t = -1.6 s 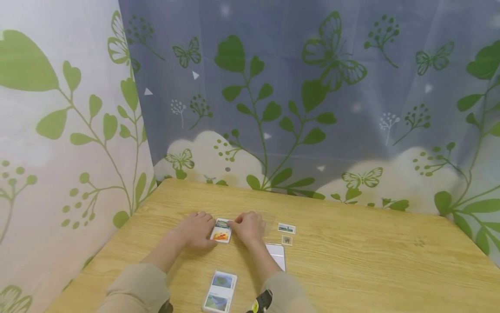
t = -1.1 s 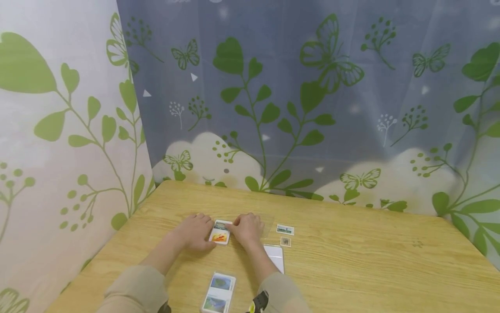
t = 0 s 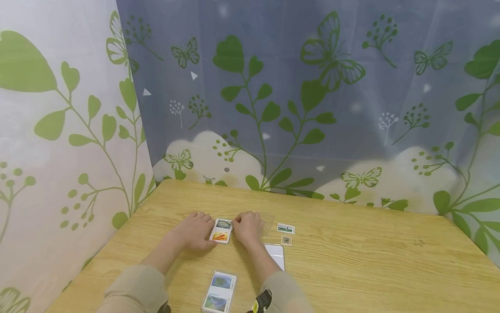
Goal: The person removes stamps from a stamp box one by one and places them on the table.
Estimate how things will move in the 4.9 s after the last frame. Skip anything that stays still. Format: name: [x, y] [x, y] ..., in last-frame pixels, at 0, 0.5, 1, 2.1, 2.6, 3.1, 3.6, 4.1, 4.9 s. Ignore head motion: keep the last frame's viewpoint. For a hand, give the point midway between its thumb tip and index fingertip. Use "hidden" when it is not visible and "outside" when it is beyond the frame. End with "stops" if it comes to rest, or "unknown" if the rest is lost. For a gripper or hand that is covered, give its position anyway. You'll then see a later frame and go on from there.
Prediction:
green postage stamp: [223, 223] [234, 216] [249, 209] [284, 210] [290, 216] [290, 218] [290, 219] [285, 219] [285, 219]
right hand: [234, 218] [242, 210] [258, 204] [292, 206] [297, 212] [298, 214] [298, 215] [298, 214] [297, 207]

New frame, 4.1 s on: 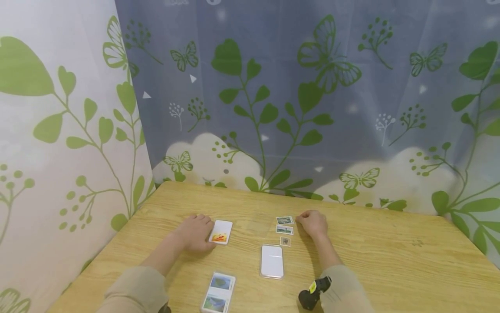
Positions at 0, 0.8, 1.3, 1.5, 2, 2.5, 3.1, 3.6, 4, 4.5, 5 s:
right hand: [297, 214] [296, 208] [284, 204] [277, 204] [259, 205] [245, 211] [233, 219] [229, 224] [230, 227] stops

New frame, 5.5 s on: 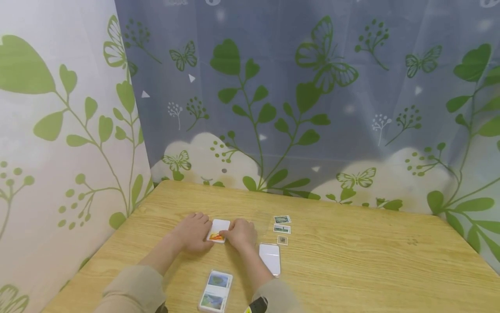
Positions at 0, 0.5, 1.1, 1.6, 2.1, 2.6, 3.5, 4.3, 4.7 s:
orange and yellow postage stamp: [217, 237] [217, 236] [219, 236] [221, 235] [222, 232] [227, 228] [254, 212] [279, 215] [291, 217]
right hand: [226, 230] [227, 230] [228, 230] [230, 230] [231, 224] [235, 220] [260, 207] [284, 210] [296, 212]

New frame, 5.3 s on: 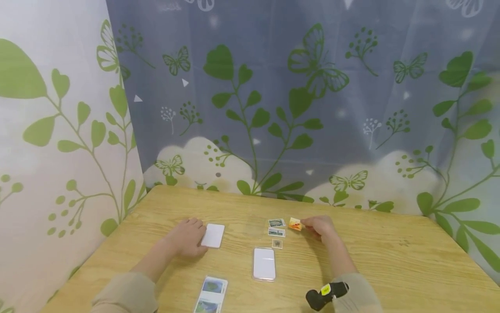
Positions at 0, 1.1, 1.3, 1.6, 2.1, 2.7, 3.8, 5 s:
right hand: [299, 220] [302, 225] [302, 225] [303, 225] [300, 217] [280, 211] [256, 221] [253, 223]

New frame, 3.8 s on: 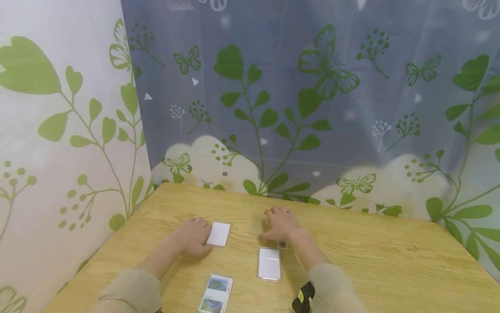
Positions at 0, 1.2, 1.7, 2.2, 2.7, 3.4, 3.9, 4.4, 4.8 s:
clear plastic box lid: [259, 226] [258, 226] [257, 226] [251, 225] [240, 227] [222, 230] stops
right hand: [261, 220] [259, 223] [257, 223] [251, 223] [242, 224] [229, 229] [225, 231] stops

